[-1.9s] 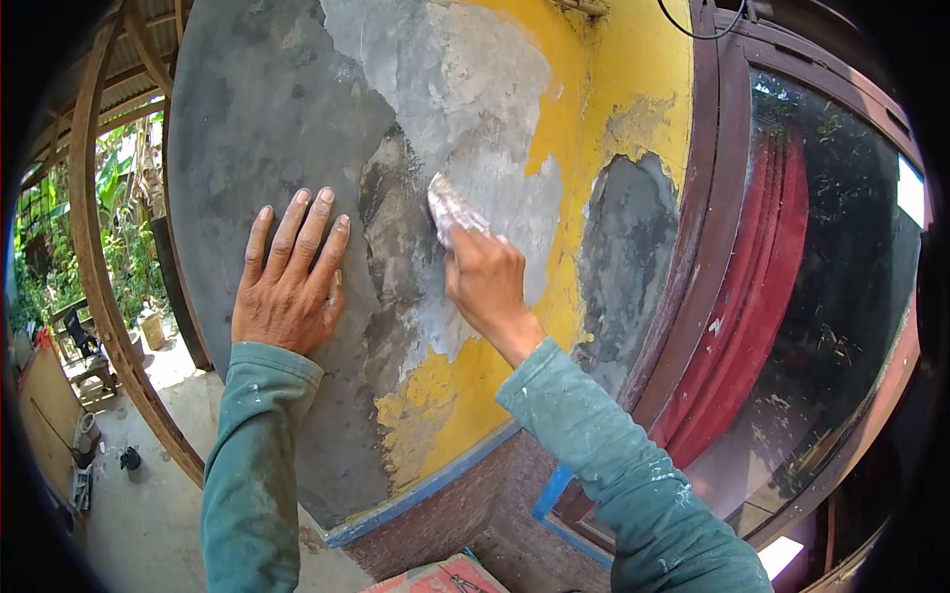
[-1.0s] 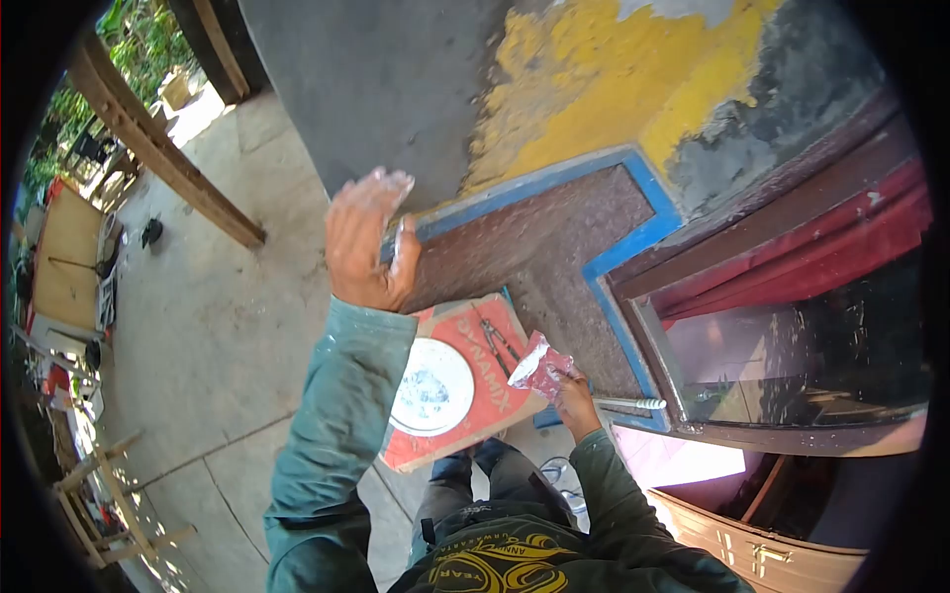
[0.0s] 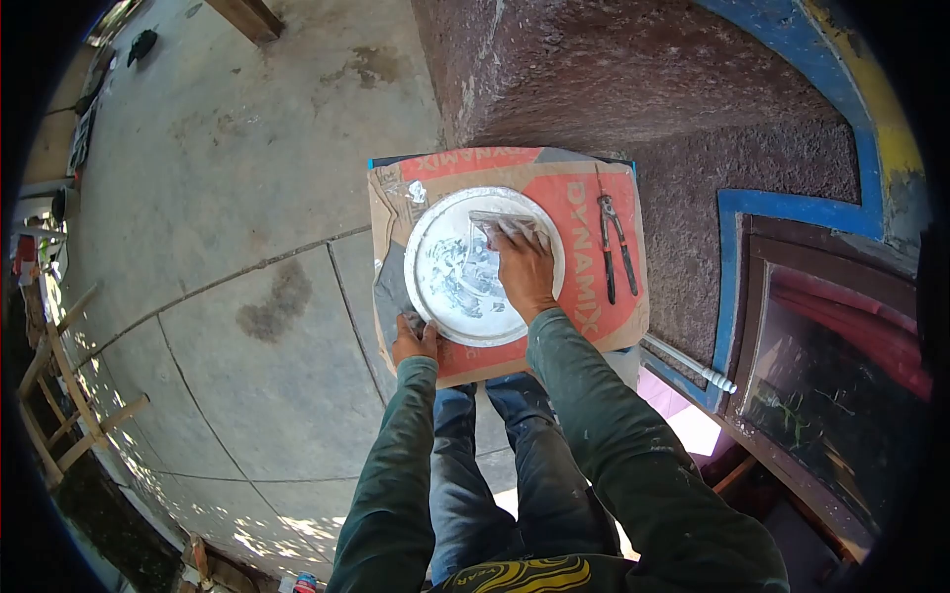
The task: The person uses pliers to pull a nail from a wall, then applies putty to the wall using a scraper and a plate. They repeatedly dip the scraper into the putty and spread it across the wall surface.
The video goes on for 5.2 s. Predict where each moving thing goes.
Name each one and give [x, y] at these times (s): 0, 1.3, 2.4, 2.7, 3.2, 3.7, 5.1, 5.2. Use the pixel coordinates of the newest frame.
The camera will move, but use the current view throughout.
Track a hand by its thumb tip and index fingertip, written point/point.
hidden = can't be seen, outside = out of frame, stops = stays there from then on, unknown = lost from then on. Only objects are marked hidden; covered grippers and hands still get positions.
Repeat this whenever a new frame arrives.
red putty scraper: [503, 227] [785, 317] hidden hidden hidden hidden hidden hidden
left hand: [428, 324]/[409, 319] [280, 172]/[255, 114] unknown
right hand: [505, 248]/[494, 227] [810, 327]/[809, 277] unknown

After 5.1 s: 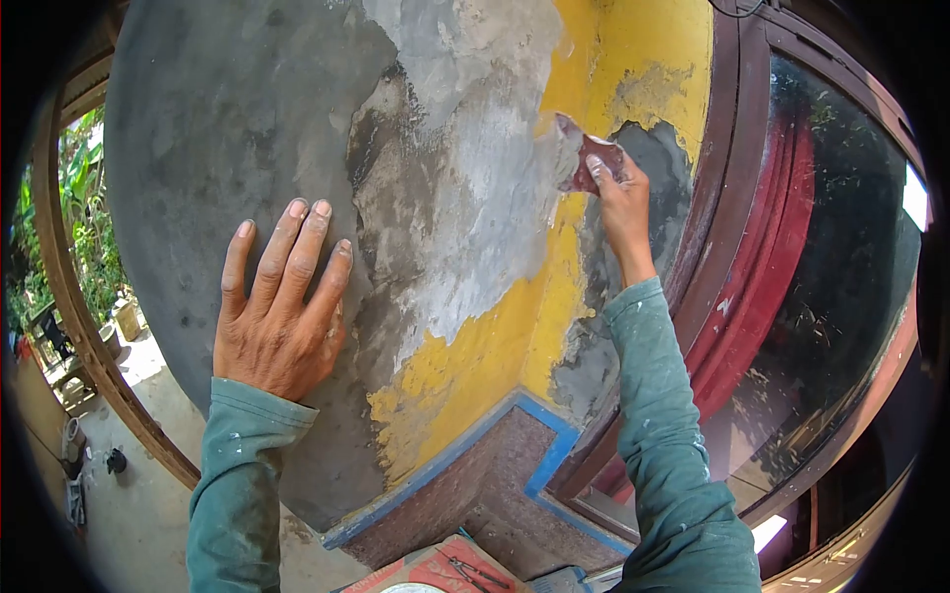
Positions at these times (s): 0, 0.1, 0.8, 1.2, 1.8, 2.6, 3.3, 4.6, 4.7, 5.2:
red putty scraper: [585, 157] [601, 142] [587, 150] [541, 173] [526, 205] [555, 223] [570, 248] [545, 233] [561, 227] [495, 266]
right hand: [583, 162]/[579, 145] [600, 146]/[598, 131] [590, 146]/[593, 134] [554, 191]/[551, 171] [545, 223]/[539, 200] [563, 240]/[558, 218] [571, 254]/[571, 240] [557, 232]/[554, 222] [562, 226]/[557, 217] [510, 282]/[508, 254]

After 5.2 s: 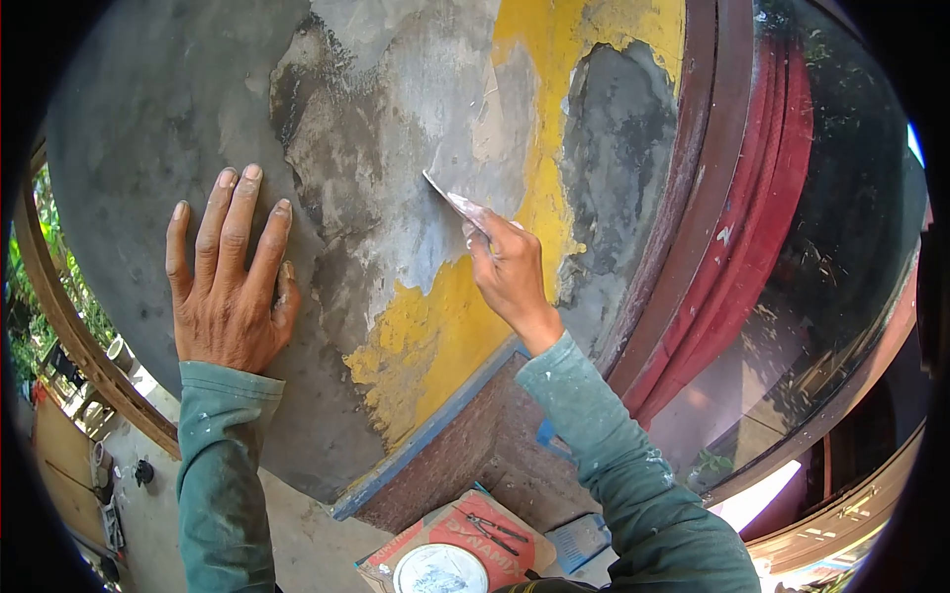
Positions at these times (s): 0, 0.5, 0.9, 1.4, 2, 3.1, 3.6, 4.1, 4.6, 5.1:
red putty scraper: [459, 205] [478, 160] [534, 128] [490, 139] [475, 198] [464, 220] [467, 508] [468, 574] [453, 568] [428, 561]
right hand: [478, 220]/[471, 190] [477, 189]/[479, 165] [529, 137]/[531, 126] [511, 159]/[499, 130] [484, 230]/[476, 204] [455, 259]/[458, 230] [473, 505]/[466, 499] [466, 577]/[466, 568] [450, 573]/[454, 566] [435, 565]/[427, 558]

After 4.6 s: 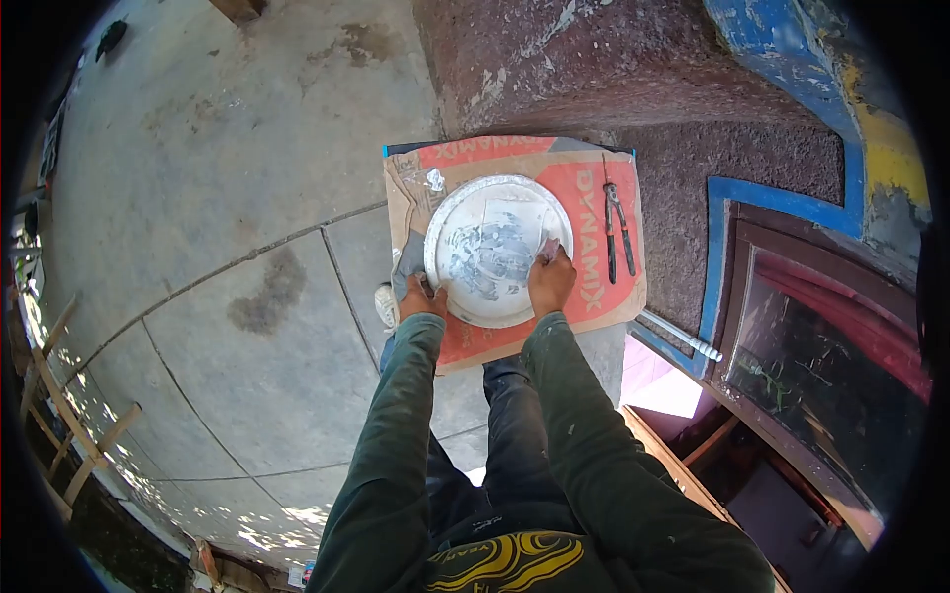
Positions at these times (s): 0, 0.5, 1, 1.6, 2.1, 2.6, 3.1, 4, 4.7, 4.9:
red putty scraper: [548, 249] [534, 217] [523, 230] [546, 283] [915, 299] hidden hidden hidden hidden hidden
round white putty plate: [497, 251] [495, 255] [500, 258] [496, 256] [609, 288] stops
right hand: [539, 255]/[547, 246] [542, 232]/[538, 211] [527, 246]/[521, 225] [559, 283]/[548, 267] [916, 311]/[920, 284] unknown

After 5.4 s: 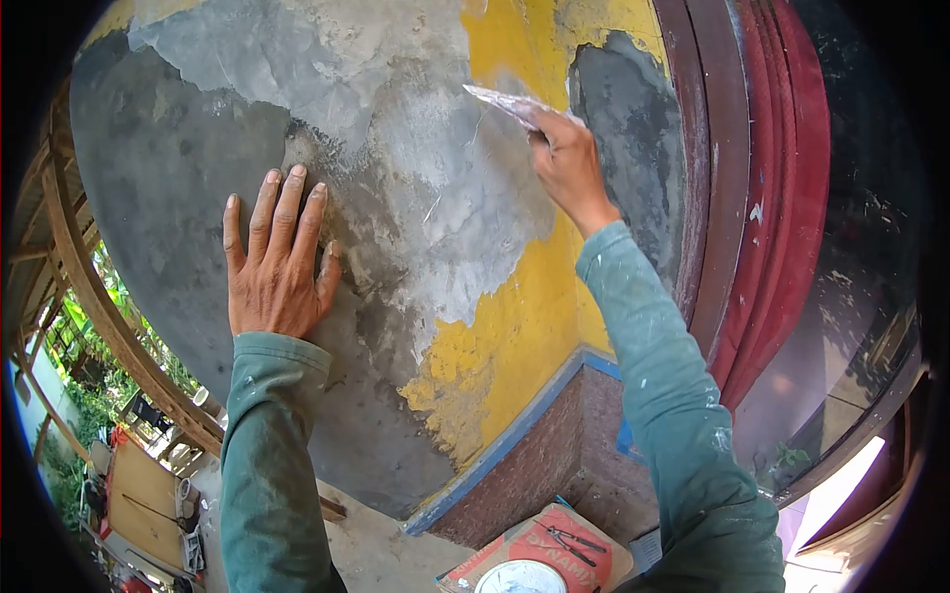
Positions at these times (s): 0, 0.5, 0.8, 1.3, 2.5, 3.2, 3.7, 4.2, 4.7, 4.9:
red putty scraper: [509, 107] [501, 169] [507, 225] [554, 201] [460, 341] [461, 263] [534, 198] [519, 162] [464, 175] [499, 179]
right hand: [535, 140]/[518, 114] [531, 197]/[511, 174] [530, 256]/[510, 232] [559, 214]/[559, 194] [486, 357]/[478, 326] [455, 302]/[461, 261] [528, 214]/[536, 195] [511, 192]/[513, 163] [485, 212]/[473, 181] [510, 197]/[502, 167]

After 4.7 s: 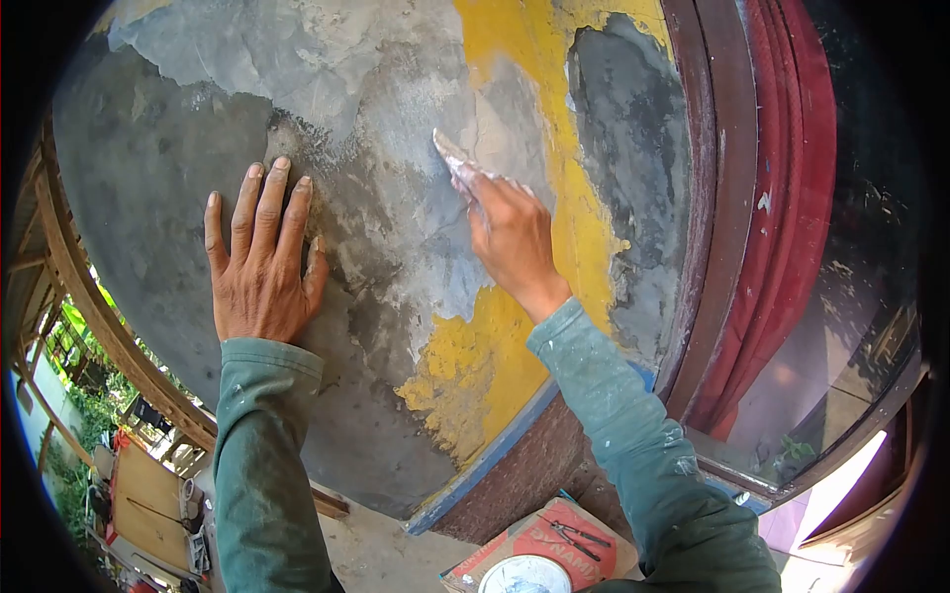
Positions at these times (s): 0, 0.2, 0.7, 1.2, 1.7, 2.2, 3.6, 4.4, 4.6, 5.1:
red putty scraper: [459, 163] [496, 166] [507, 140] [446, 200] [498, 94] [490, 246] [485, 122] [511, 97] [481, 114] [500, 95]
right hand: [482, 202]/[469, 169] [508, 186]/[499, 153] [509, 158]/[514, 139] [467, 241]/[456, 202] [520, 117]/[510, 94] [526, 261]/[506, 243] [477, 147]/[482, 122] [524, 127]/[517, 103] [496, 150]/[488, 129] [520, 131]/[504, 101]

